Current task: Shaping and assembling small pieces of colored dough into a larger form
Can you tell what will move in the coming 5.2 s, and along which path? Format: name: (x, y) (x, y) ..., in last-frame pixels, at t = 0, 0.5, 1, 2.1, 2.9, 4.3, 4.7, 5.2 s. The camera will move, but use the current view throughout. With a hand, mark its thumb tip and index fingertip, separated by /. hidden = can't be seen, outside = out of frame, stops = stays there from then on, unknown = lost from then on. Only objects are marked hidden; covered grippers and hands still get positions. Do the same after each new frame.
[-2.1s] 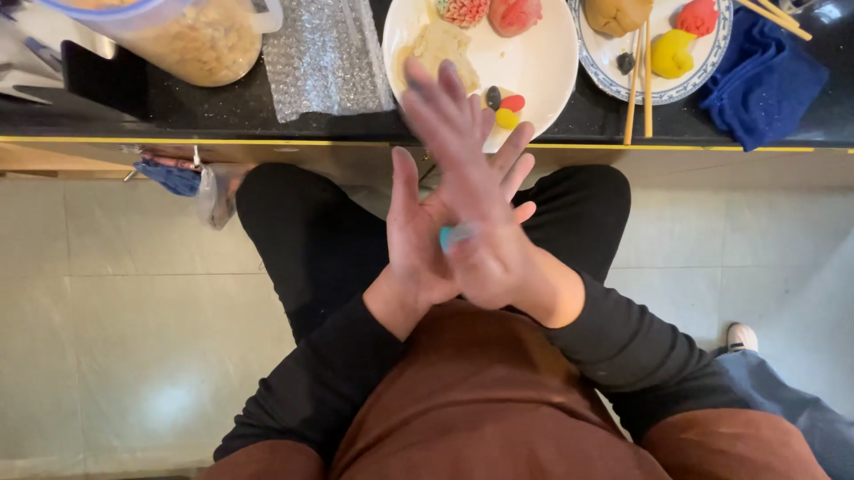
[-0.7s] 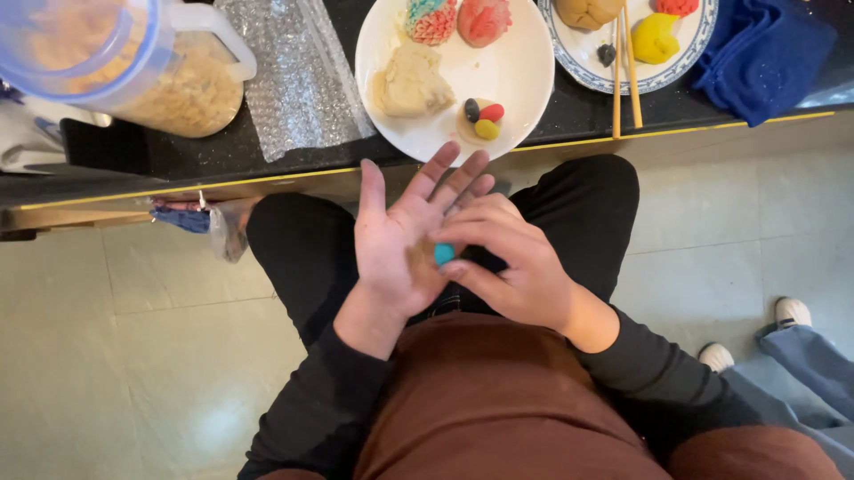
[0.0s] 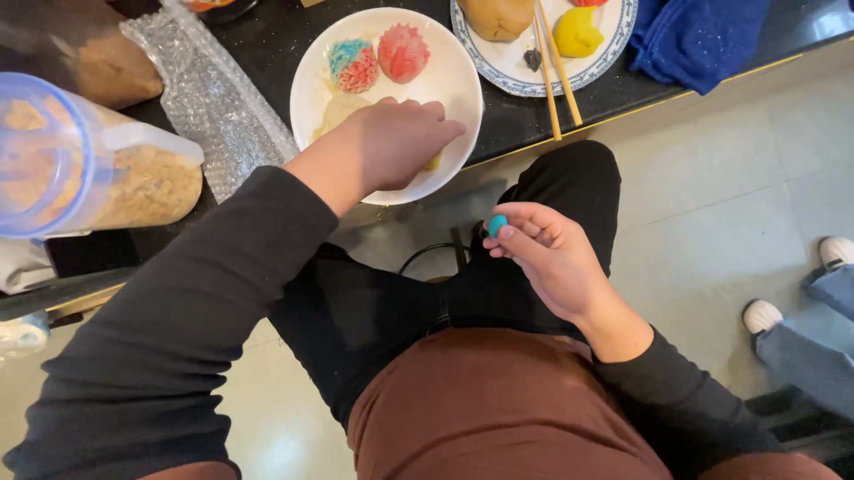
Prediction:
blue dough ball: (496, 225) (486, 229) (485, 198) (441, 169) (421, 293) (416, 278) (407, 269) (402, 268)
beige dough wrapper: (432, 161) (419, 166) (423, 143) (427, 169) (422, 301) (425, 289) (424, 276) (421, 269)
yellow dough ball: (422, 165) (425, 166) (430, 144) (406, 154) (404, 289) (396, 283) (390, 281) (388, 281)
red dough ball: (421, 150) (421, 152) (417, 129) hidden (392, 316) hidden (413, 299) (417, 298)
left hand: (420, 163)/(435, 145) (408, 184)/(426, 149) (418, 162)/(423, 136) (411, 162)/(420, 136) (417, 307)/(414, 264) (408, 287)/(414, 257) (402, 275)/(404, 257) (400, 277)/(395, 261)
right hand: (504, 232)/(495, 210) (491, 234)/(482, 210) (489, 206)/(482, 183) (447, 174)/(445, 163) (426, 299)/(416, 280) (419, 281)/(414, 256) (406, 295)/(412, 295) (401, 292)/(411, 300)

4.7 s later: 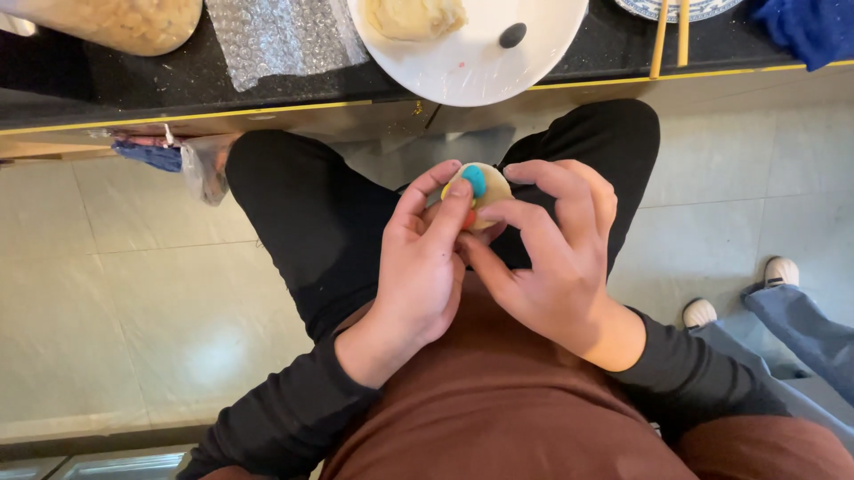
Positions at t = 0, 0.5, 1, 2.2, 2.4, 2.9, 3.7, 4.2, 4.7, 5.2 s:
blue dough ball: (474, 181) (468, 179) (470, 182) (427, 161) (434, 160) (443, 169) (448, 184) (446, 169) (465, 186) (460, 180)
beige dough wrapper: (480, 196) (479, 188) (475, 194) (439, 175) (443, 174) (444, 182) (451, 197) (450, 183) (464, 199) (459, 196)
black dough ball: (512, 35) (512, 35) (512, 35) (510, 39) (488, 103) (461, 182) (469, 204) (470, 181) (486, 196) (490, 191)
yellow dough ball: (447, 192) (444, 191) (443, 193) (408, 179) (416, 178) (425, 187) (419, 195) (420, 183) (448, 199) (448, 201)
red dough ball: (470, 219) (474, 218) (478, 218) (443, 191) (450, 188) (456, 199) (452, 205) (449, 208) (468, 215) (471, 217)
left hand: (461, 188)/(460, 169) (459, 190)/(450, 170) (460, 192)/(458, 158) (426, 186)/(418, 145) (433, 187)/(421, 144) (446, 205)/(430, 146) (442, 214)/(443, 154) (428, 195)/(437, 142) (428, 196)/(451, 154) (424, 200)/(451, 159)
right hand: (471, 212)/(485, 212) (468, 206)/(479, 218) (477, 223)/(485, 213) (514, 46)/(503, 27) (490, 117)/(482, 89) (468, 189)/(464, 173) (478, 197)/(480, 165) (486, 202)/(491, 160) (451, 229)/(459, 166) (455, 233)/(462, 183)

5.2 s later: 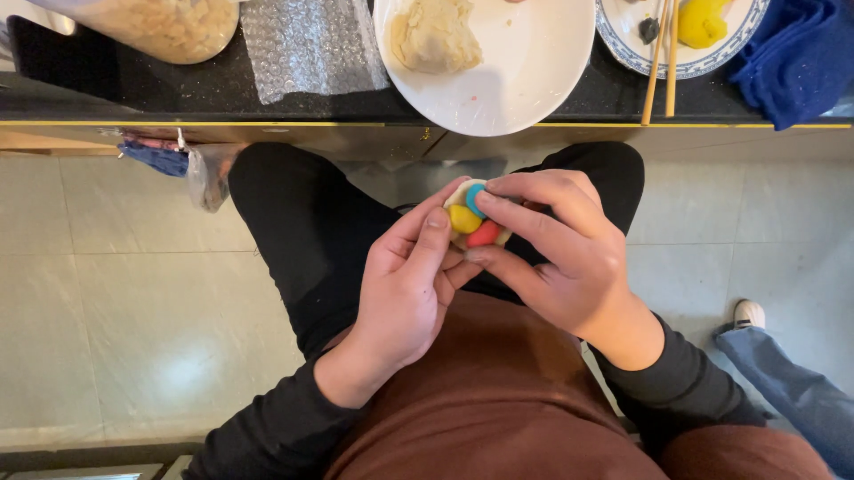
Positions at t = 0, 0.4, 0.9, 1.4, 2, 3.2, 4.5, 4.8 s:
blue dough ball: (475, 200) (475, 201) (479, 203) (478, 204) (482, 208) (479, 208) (491, 216) (483, 216)
left hand: (439, 217)/(464, 182) (427, 217)/(460, 184) (468, 243)/(466, 187) (479, 251)/(465, 182) (495, 265)/(482, 198) (491, 261)/(477, 196) (498, 264)/(457, 166) (471, 235)/(474, 188)
right hand: (471, 247)/(480, 202) (476, 271)/(505, 184) (505, 218)/(500, 206) (501, 218)/(501, 207) (505, 220)/(495, 225) (517, 226)/(515, 212) (497, 210)/(493, 186) (490, 209)/(487, 194)

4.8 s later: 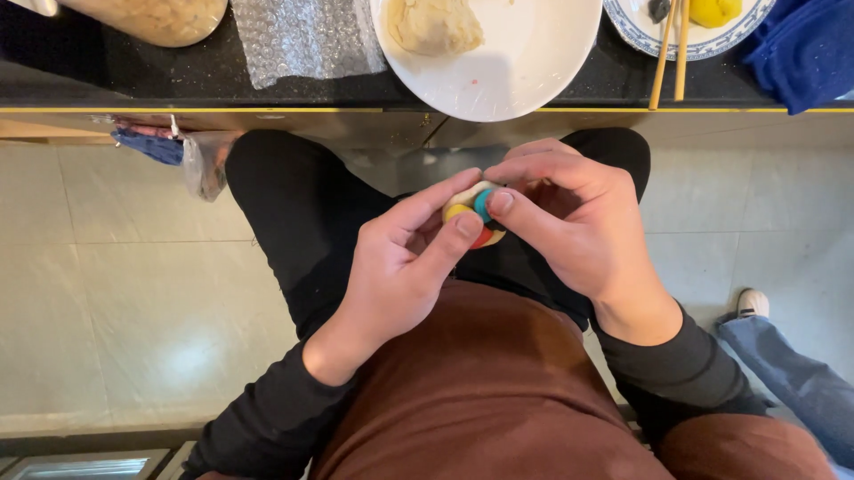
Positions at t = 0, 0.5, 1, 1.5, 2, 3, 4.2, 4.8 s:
blue dough ball: (483, 204) (475, 188) (463, 176) (461, 179) (464, 183) (473, 199) hidden hidden
beige dough wrapper: (472, 212) (474, 200) (467, 191) (465, 192) (471, 195) (476, 184) (489, 173) (464, 196)
black dough ball: hidden (495, 204) (487, 182) (486, 185) (493, 190) (484, 173) hidden (470, 221)
yellow dough ball: (456, 213) (444, 200) (464, 202) (459, 206) (444, 208) (490, 210) hidden (479, 170)
red dough ball: (482, 237) (477, 225) (475, 211) (475, 214) (489, 219) (505, 176) hidden (471, 185)
left hand: (470, 224)/(474, 175) (464, 206)/(467, 165) (448, 196)/(450, 157) (443, 200)/(446, 162) (469, 215)/(453, 170) (444, 167)/(493, 145) (466, 172)/(517, 150) (428, 149)/(499, 156)
right hand: (490, 197)/(487, 180) (493, 225)/(510, 172) (462, 215)/(493, 209) (463, 232)/(498, 204) (484, 223)/(499, 213) (504, 209)/(506, 184) (491, 192)/(493, 178) (489, 212)/(483, 191)

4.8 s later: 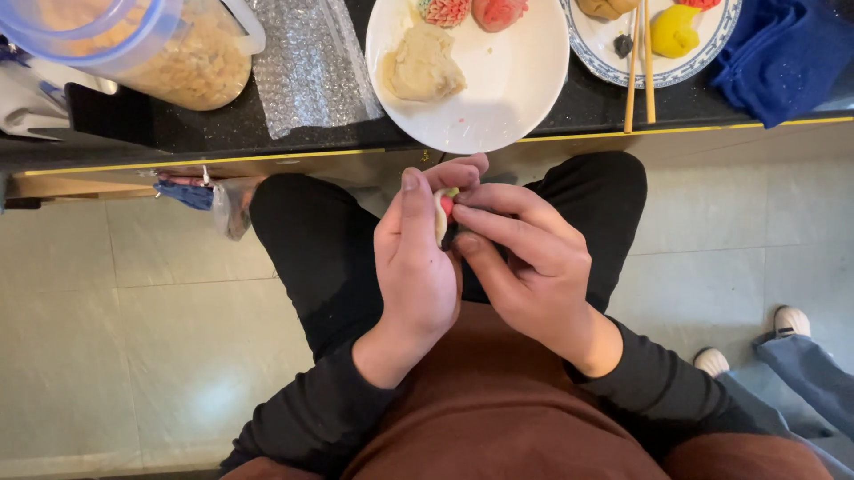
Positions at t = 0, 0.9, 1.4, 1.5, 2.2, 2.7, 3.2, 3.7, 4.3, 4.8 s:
blue dough ball: hidden hidden hidden hidden (446, 188) (451, 209) (451, 212) (440, 221) (431, 230) hidden
beige dough wrapper: (442, 216) (453, 216) (455, 215) (452, 214) (431, 212) (437, 216) (444, 221) (433, 220) (422, 218) (438, 242)
black dough ball: (448, 237) hidden hidden hidden hidden hidden hidden hidden (434, 204) (453, 236)
yellow dough ball: (452, 193) (469, 199) (455, 228) (456, 231) (437, 220) (447, 241) (450, 235) (437, 245) hidden hidden
red dough ball: (447, 207) (460, 226) (453, 252) (455, 252) (446, 245) hidden hidden hidden hidden hidden
left hand: (408, 178)/(470, 181) (426, 189)/(469, 129) (432, 189)/(502, 179) (433, 192)/(504, 184) (403, 157)/(466, 130) (429, 185)/(492, 180) (423, 168)/(481, 112) (419, 174)/(476, 179) (383, 159)/(463, 135) (433, 240)/(497, 228)
right hand: (465, 229)/(457, 211) (479, 214)/(479, 202) (475, 231)/(466, 224) (479, 229)/(464, 223) (450, 220)/(446, 212) (455, 236)/(458, 230) (456, 228)/(460, 212) (459, 245)/(455, 231) (445, 246)/(438, 227) (459, 263)/(454, 269)

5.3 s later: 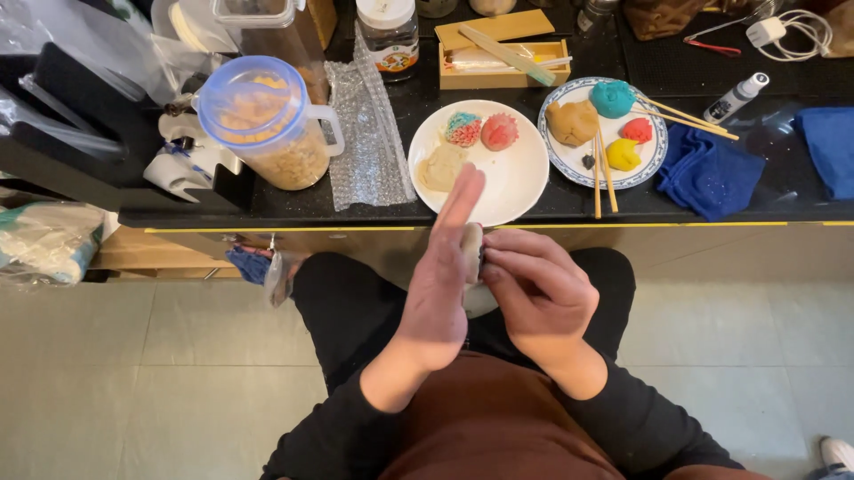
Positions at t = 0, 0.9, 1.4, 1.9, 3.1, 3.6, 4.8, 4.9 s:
beige dough wrapper: (471, 252) (450, 246) (436, 252) hidden (442, 252) (439, 250) hidden hidden
black dough ball: (482, 256) hidden hidden hidden hidden (461, 242) hidden hidden
yellow dough ball: hidden hidden (451, 241) (449, 249) (444, 257) (439, 261) (451, 269) (450, 270)
left hand: (428, 237)/(478, 199) (434, 233)/(485, 212) (427, 213)/(476, 215) (438, 230)/(477, 237) (409, 217)/(450, 178) (424, 218)/(455, 237) (432, 220)/(469, 237) (431, 223)/(469, 240)
right hand: (481, 261)/(489, 251) (454, 272)/(451, 256) (451, 271)/(454, 257) (453, 268)/(455, 253) (459, 265)/(466, 238) (454, 258)/(455, 250) stops

